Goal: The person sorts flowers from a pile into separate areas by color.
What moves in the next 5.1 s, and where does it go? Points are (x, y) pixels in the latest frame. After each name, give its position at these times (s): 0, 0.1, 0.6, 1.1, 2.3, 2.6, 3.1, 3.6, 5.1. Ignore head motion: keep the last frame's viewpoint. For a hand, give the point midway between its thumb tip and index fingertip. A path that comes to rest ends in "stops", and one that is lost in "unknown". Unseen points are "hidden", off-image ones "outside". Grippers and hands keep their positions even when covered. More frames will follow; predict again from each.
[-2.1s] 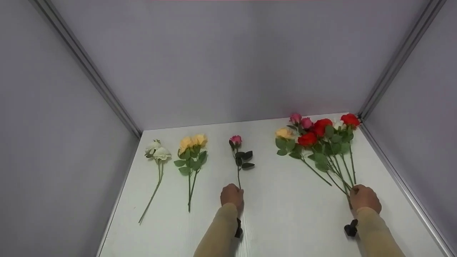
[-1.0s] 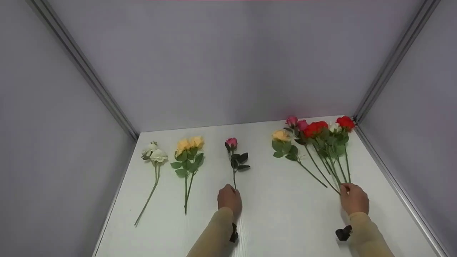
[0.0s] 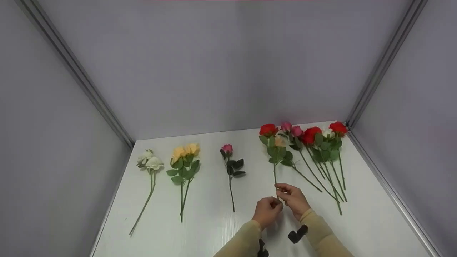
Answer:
red rose with shorter stem: (273, 157) (272, 158) (271, 160) (261, 164) (263, 164) (263, 164) stops
yellow rose: (288, 161) (288, 161) (288, 161) (288, 161) (286, 174) (289, 174) (299, 172) (298, 177) (286, 175)
left hand: (281, 205) (279, 205) (271, 202) (267, 201) (265, 201) (266, 203) (268, 204) (268, 208) (275, 223)
right hand: (275, 188) (274, 189) (288, 190) (304, 185) (310, 199) (308, 203) (306, 206) (307, 211) (287, 206)

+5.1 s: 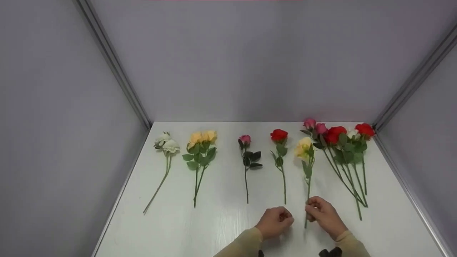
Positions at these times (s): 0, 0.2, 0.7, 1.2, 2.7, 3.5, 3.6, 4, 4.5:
yellow rose: (308, 172) (304, 165) (305, 174) (299, 174) (197, 158) stops
left hand: (291, 220) (292, 222) (279, 227) (275, 218) (194, 190) (197, 191) stops
right hand: (305, 205) (292, 200) (290, 194) (283, 195) (343, 202) (353, 202) (356, 202) (362, 201) (356, 201)

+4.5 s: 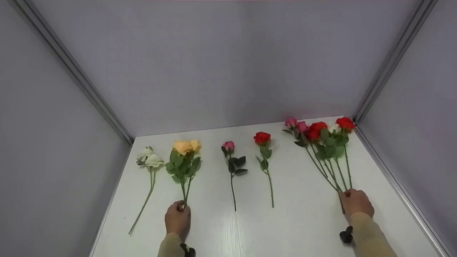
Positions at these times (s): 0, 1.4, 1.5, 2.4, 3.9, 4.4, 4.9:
red rose with long stem: (331, 160) (334, 149) (333, 145) (280, 148) (263, 159) (265, 161) (263, 163)
left hand: (185, 205) (200, 197) (207, 196) (265, 187) stops
right hand: (342, 196) (336, 181) (335, 179) (287, 191) (273, 202) stops

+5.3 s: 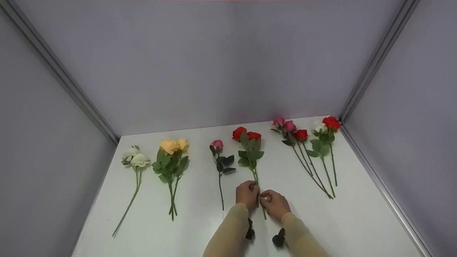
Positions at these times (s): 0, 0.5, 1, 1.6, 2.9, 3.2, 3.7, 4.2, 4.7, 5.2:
pink rose with long stem: (296, 152) (296, 152) (296, 152) (296, 152) (292, 152) (285, 150) (251, 150) (227, 158) (222, 157) (217, 161)
left hand: (256, 185) (256, 187) (253, 198) (247, 205) (256, 191) (260, 191) (252, 177) (240, 172) (240, 181) (227, 178)
right hand: (259, 198) (261, 199) (284, 195) (317, 189) (304, 185) (293, 185) (270, 198) (259, 208) (255, 211) (275, 203)

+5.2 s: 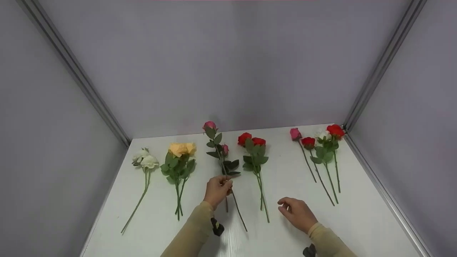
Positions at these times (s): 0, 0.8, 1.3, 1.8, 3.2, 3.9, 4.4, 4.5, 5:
pink rose with long stem: (222, 164) (221, 168) (219, 175) stops
white rose: (326, 158) (326, 158) (326, 158) (326, 158) (324, 157) (323, 156) (323, 148) (318, 143) (282, 138)
left hand: (231, 180) (226, 179) (224, 187) (222, 188) (222, 188) (221, 187) (224, 178) (229, 177) (252, 173)
right hand: (277, 206) (328, 191) (329, 191) (331, 193) (334, 193) (333, 183) (328, 177) (324, 176) (295, 180)

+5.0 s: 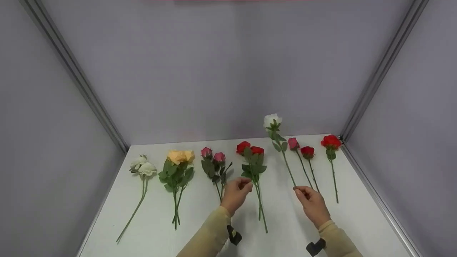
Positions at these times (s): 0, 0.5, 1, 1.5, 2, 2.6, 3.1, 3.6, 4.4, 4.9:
white rose: (281, 148) (244, 161) (235, 164) (231, 165) (214, 160) (173, 160) (135, 161) (128, 167) (135, 177) (142, 183)
left hand: (251, 182) (254, 180) (251, 184) (246, 185) (225, 179) (181, 174) (139, 178) (123, 191) (127, 199) (132, 209)
right hand: (294, 190) (270, 201) (264, 205) (260, 208) (276, 205) (321, 200) (335, 202) (336, 200) (333, 197) (337, 198)

